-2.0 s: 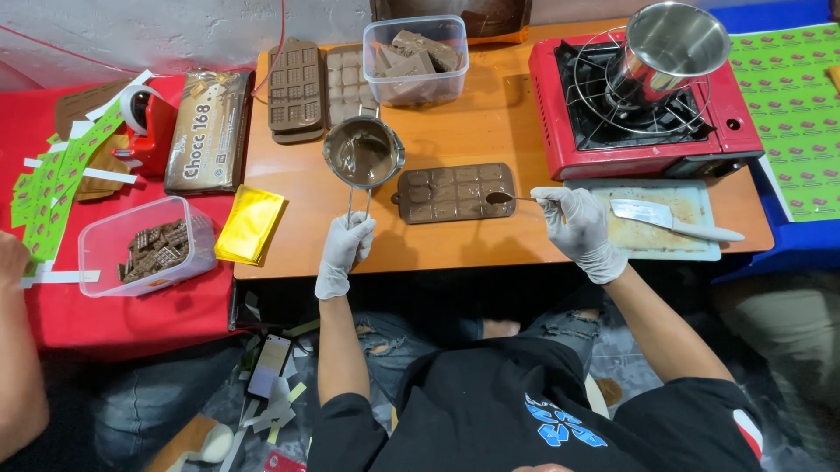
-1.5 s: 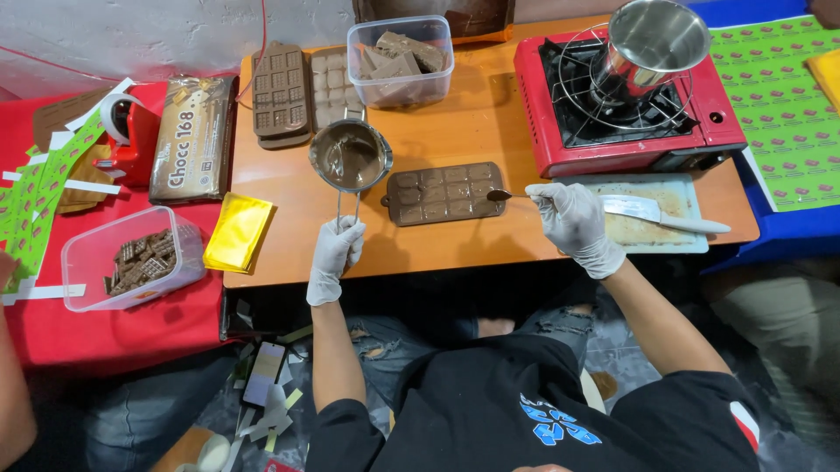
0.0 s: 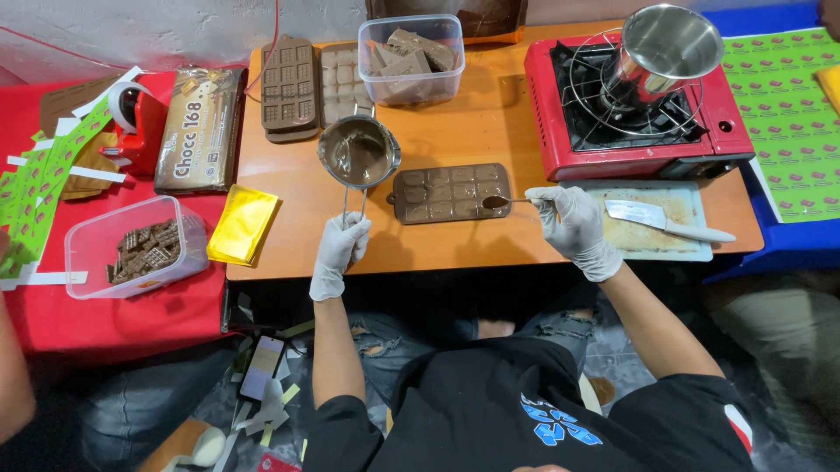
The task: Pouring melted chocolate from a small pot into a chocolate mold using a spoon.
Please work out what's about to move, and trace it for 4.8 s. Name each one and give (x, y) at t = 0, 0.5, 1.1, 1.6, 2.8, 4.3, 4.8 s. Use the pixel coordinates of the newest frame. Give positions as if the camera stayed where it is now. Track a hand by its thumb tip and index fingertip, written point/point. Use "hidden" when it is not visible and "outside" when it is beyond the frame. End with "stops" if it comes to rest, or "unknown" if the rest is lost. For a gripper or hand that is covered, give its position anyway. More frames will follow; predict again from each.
chocolate-coated metal spoon: (514, 201) (521, 199) (518, 200) (514, 203) (526, 194) (492, 198) (498, 195)
right hand: (534, 196)/(531, 195) (538, 194)/(534, 193) (539, 195)/(535, 193) (534, 198)/(530, 198) (572, 189)/(565, 186) (532, 191)/(525, 188) (543, 185)/(533, 181)

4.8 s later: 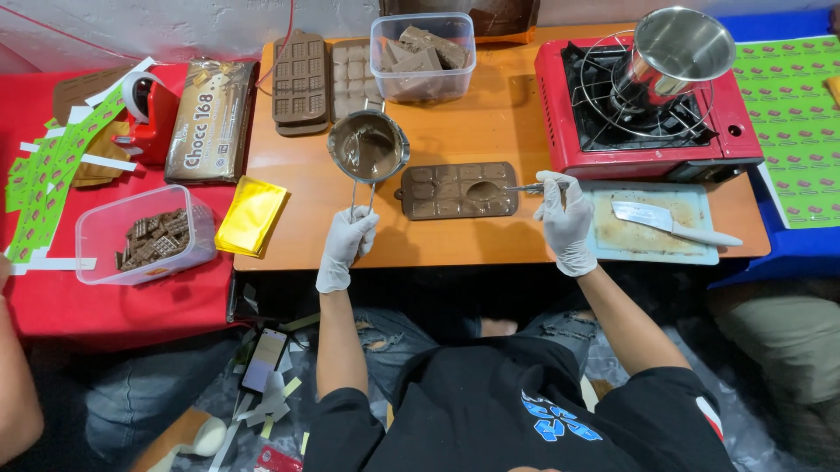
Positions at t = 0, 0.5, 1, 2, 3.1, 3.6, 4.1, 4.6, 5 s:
chocolate-coated metal spoon: (507, 190) (475, 194) (477, 195) (478, 194) (457, 177) (452, 178) (450, 177) (455, 169) (457, 182)
right hand: (552, 181)/(542, 177) (507, 185)/(501, 182) (510, 183)/(503, 181) (514, 180)/(506, 178) (489, 156)/(481, 153) (482, 158)/(474, 156) (481, 160)/(475, 156) (500, 147)/(489, 145) (495, 161)/(488, 160)

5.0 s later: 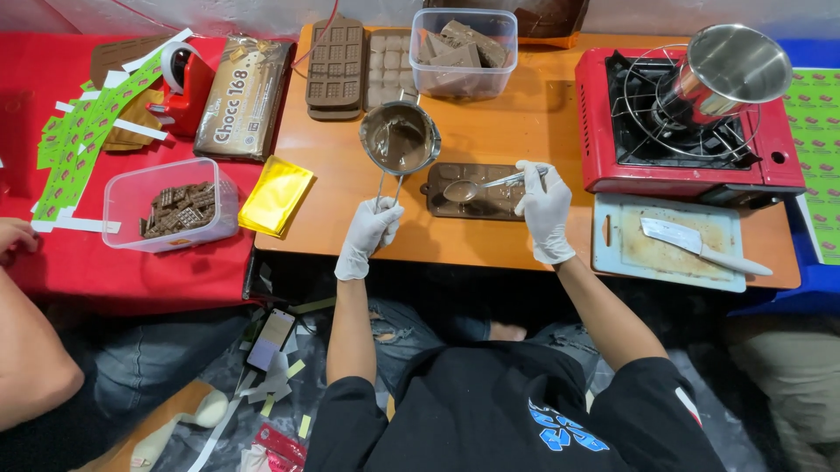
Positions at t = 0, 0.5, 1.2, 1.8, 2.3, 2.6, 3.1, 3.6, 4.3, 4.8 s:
chocolate-coated metal spoon: (487, 185) (482, 195) (480, 196) (478, 195) (482, 198) (479, 196) (481, 190) (513, 175) (500, 167) (494, 167)
right hand: (528, 168)/(521, 166) (515, 181)/(507, 178) (515, 186)/(509, 183) (515, 188)/(508, 187) (515, 190)/(509, 189) (517, 188)/(511, 188) (522, 183)/(514, 181) (561, 161)/(553, 160) (536, 162)/(530, 158) (525, 155)/(522, 157)

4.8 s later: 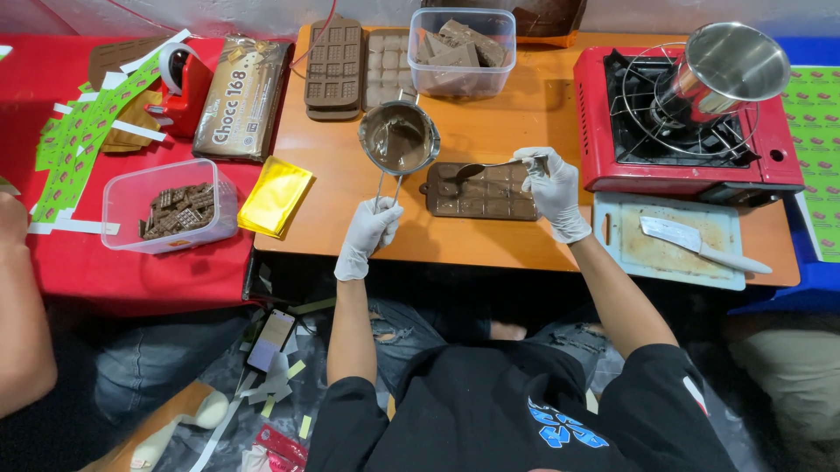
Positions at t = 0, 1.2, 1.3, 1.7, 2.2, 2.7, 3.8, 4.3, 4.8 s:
chocolate-coated metal spoon: (493, 165) (495, 165) (498, 169) (507, 168) (514, 167) (507, 171) (516, 175) (541, 179) (537, 182)
right hand: (524, 153)/(521, 156) (526, 151)/(524, 154) (531, 153)/(528, 155) (547, 153)/(540, 154) (554, 153)/(548, 151) (544, 159)/(539, 157) (565, 162)/(558, 162) (590, 170)/(583, 165) (583, 175)/(577, 170)

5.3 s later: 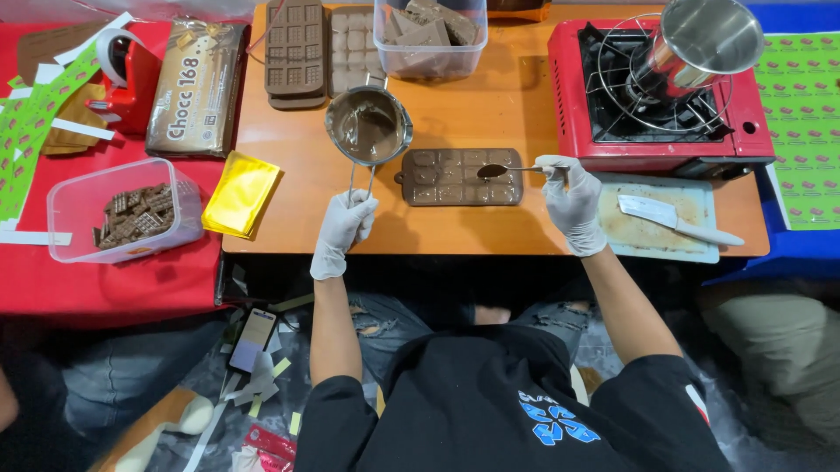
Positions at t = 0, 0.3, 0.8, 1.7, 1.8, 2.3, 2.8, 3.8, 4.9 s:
chocolate-coated metal spoon: (514, 169) (510, 172) (511, 171) (517, 158) (517, 157) (541, 147) (533, 151) (529, 153) (509, 151)
right hand: (547, 158)/(542, 163) (527, 167)/(527, 168) (537, 167)/(535, 167) (561, 151)/(554, 150) (569, 153)/(559, 149) (580, 143)/(574, 141) (554, 152)/(554, 147) (548, 156)/(548, 150) (536, 151)/(533, 147)

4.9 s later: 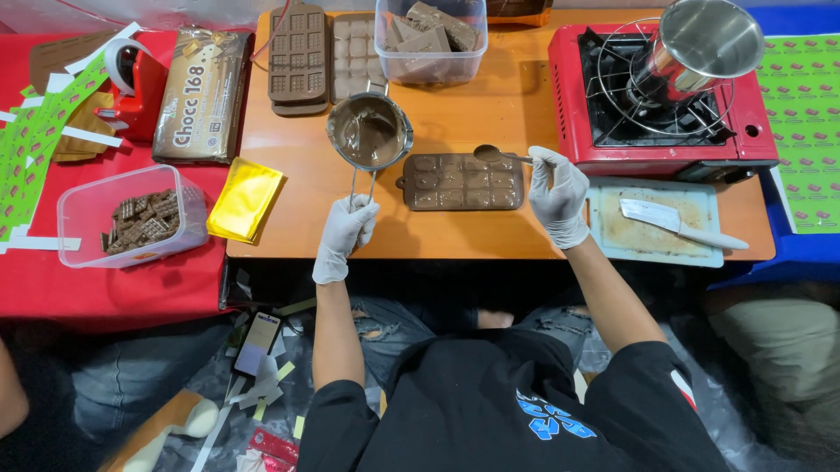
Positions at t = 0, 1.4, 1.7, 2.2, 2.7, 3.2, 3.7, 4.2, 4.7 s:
chocolate-coated metal spoon: (509, 156) (510, 157) (511, 155) (500, 155) (459, 154) (446, 156) (457, 153) (467, 148) (478, 142)
right hand: (536, 155)/(534, 152) (536, 155)/(534, 151) (539, 154)/(536, 150) (532, 148)/(528, 145) (488, 141)/(484, 140) (473, 138)/(468, 137) (487, 139)/(481, 138) (503, 138)/(497, 136) (526, 129)/(517, 124)

